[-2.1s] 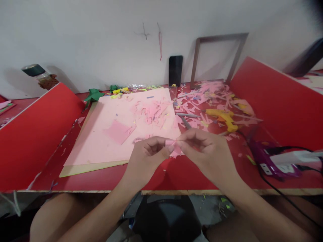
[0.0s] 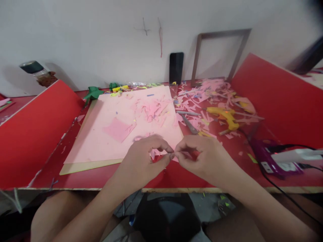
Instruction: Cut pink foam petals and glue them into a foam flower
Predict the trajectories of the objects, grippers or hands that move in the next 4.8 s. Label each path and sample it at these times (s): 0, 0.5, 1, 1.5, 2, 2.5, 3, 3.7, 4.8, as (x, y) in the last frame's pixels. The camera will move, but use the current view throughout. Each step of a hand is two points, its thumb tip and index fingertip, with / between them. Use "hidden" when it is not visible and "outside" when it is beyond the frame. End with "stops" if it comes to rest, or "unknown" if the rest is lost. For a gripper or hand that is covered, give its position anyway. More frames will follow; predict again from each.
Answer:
small pink foam piece: (174, 155) (162, 141) (151, 135) (145, 128) (152, 140) (153, 141) (154, 138) (178, 153) (176, 151)
scissors with red and yellow handles: (193, 130) (194, 133) (189, 137) (181, 144) (175, 158) (173, 157) (183, 146) (202, 131) (197, 133)
left hand: (172, 154)/(173, 154) (158, 139)/(155, 144) (150, 132)/(148, 139) (145, 126)/(144, 133) (154, 132)/(150, 140) (152, 132)/(150, 139) (155, 130)/(154, 137) (178, 147)/(176, 151) (173, 144)/(171, 151)
right hand: (180, 154)/(181, 159) (199, 141)/(199, 133) unknown

